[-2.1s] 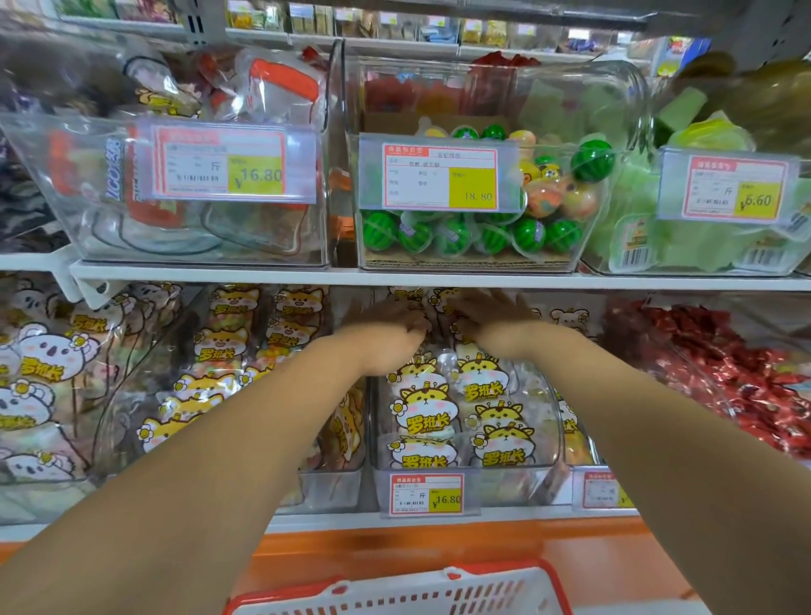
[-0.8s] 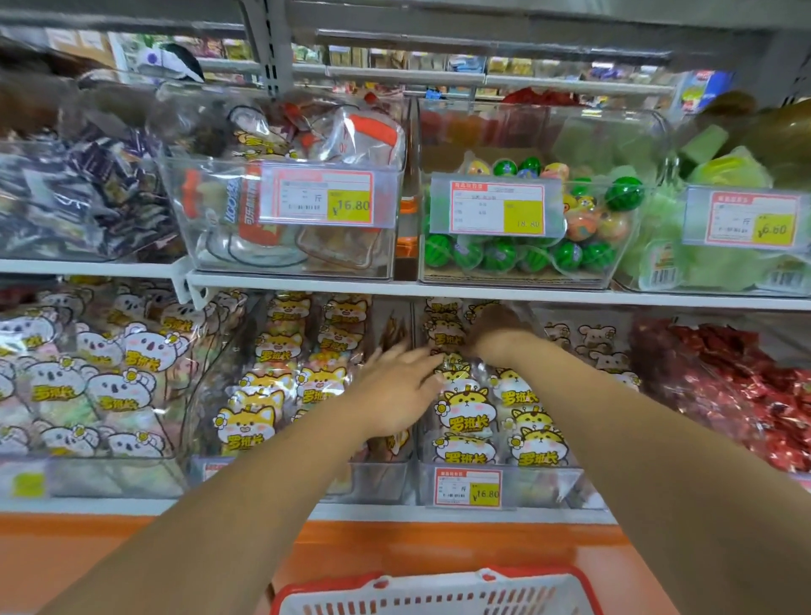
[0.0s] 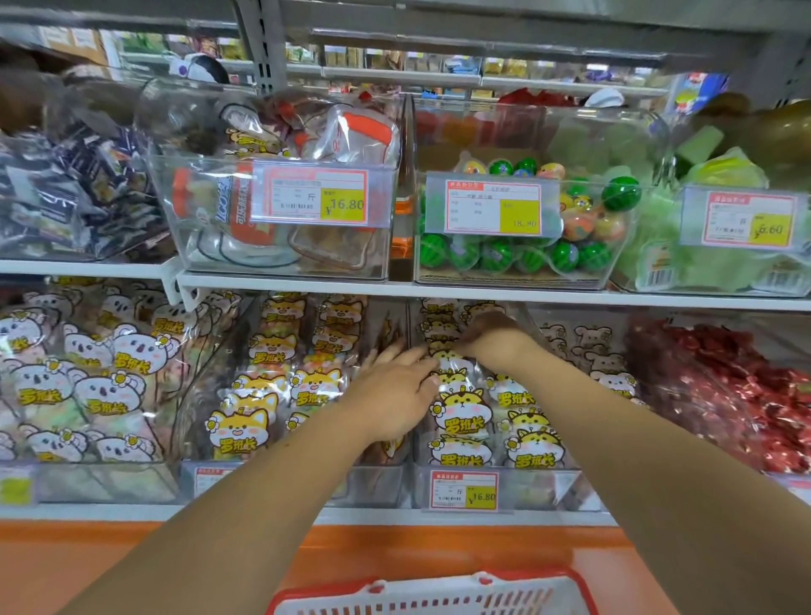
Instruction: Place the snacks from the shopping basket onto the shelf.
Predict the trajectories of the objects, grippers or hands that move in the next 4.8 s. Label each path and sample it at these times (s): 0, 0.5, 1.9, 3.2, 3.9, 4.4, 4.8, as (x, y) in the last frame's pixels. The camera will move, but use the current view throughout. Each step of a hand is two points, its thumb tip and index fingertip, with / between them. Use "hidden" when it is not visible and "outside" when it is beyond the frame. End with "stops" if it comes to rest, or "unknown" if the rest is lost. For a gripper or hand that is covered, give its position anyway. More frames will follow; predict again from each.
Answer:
yellow giraffe candy packet: (489, 340) (499, 352) (506, 348) stops
left hand: (436, 373)/(439, 350) (434, 374)/(438, 349) (497, 438)/(486, 428) (457, 421)/(461, 419) (292, 425)/(297, 385) (251, 418)/(271, 389) (251, 409)/(268, 383)
right hand: (454, 351)/(469, 359) (468, 360)/(474, 366) (547, 400)/(547, 405) (544, 396)/(544, 408) (404, 419)/(389, 395) (320, 418)/(337, 430) (327, 397)/(337, 381)

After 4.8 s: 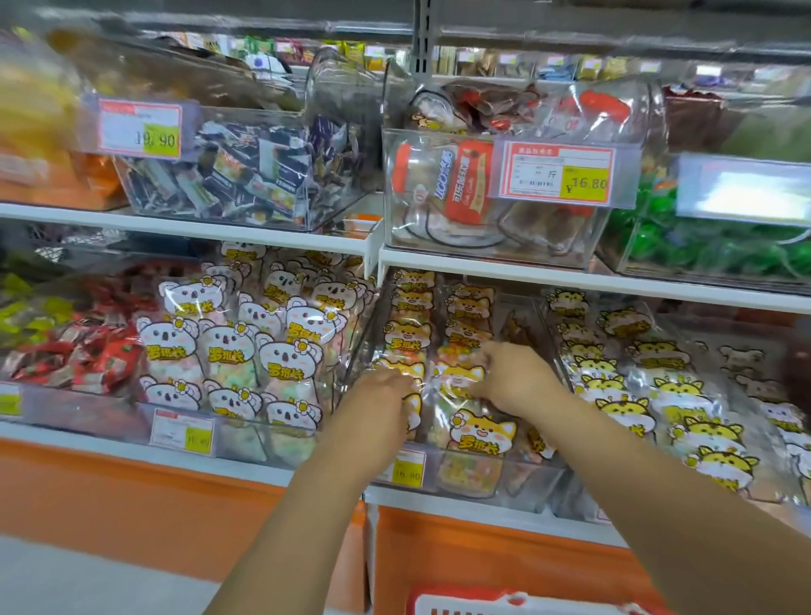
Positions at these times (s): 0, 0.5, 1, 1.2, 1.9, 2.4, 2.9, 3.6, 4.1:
left hand: (405, 391)/(415, 368) (385, 378)/(389, 333) (408, 385)/(409, 342) (408, 381)/(406, 341) (441, 378)/(418, 341) (456, 400)/(439, 350) (459, 390)/(465, 349) (460, 391)/(465, 362) (476, 384)/(460, 349)
right hand: (469, 389)/(478, 374) (405, 377)/(420, 381) (410, 359)/(431, 356) (414, 349)/(420, 350) (480, 358)/(495, 366) (470, 343)/(490, 360) (502, 359)/(498, 350) (486, 340)/(497, 345) (485, 326)/(485, 315)

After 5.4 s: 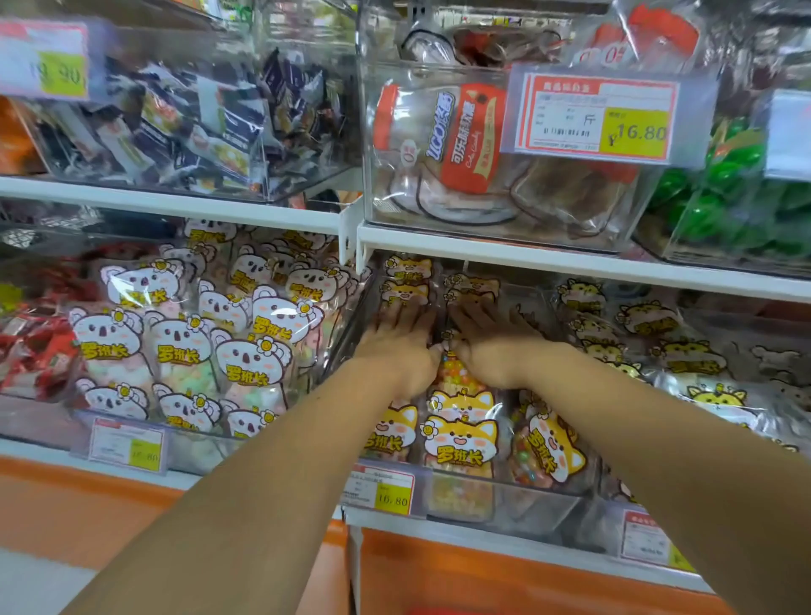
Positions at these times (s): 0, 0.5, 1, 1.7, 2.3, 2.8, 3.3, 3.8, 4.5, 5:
left hand: (440, 339)/(433, 301) (437, 317)/(427, 296) (439, 300)/(423, 286) (492, 368)/(486, 337) (446, 395)/(448, 365) (445, 426)/(458, 389) (382, 387)/(408, 342) (156, 378)/(130, 313) (132, 355)/(79, 292) (127, 343)/(82, 285)
right hand: (449, 337)/(451, 303) (453, 322)/(453, 291) (455, 316)/(455, 290) (531, 370)/(531, 337) (478, 378)/(463, 349) (474, 395)/(460, 370) (471, 377)/(460, 349) (269, 370)/(280, 299) (163, 335)/(168, 277) (128, 301)/(136, 263)

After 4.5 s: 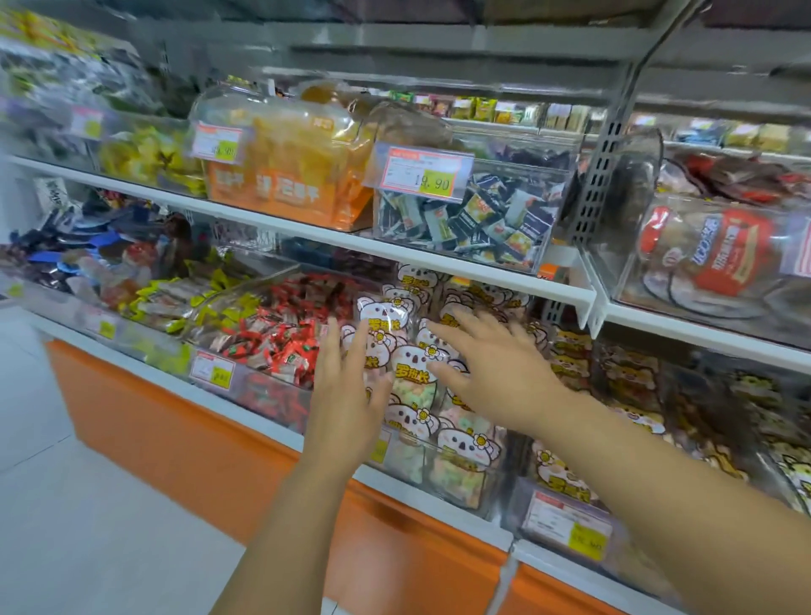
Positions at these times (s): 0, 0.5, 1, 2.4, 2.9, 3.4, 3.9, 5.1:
left hand: (389, 369)/(365, 316) (381, 358)/(360, 311) (384, 341)/(369, 302) (438, 326)/(443, 306) (446, 305)/(444, 282) (446, 291)/(448, 287) (424, 366)/(427, 321) (617, 532)/(597, 465)
right hand: (430, 359)/(427, 315) (399, 329)/(395, 300) (416, 308)/(415, 290) (487, 361)/(490, 329) (469, 341)/(482, 306) (478, 327)/(480, 305) (478, 400)/(485, 345) (671, 546)/(664, 476)

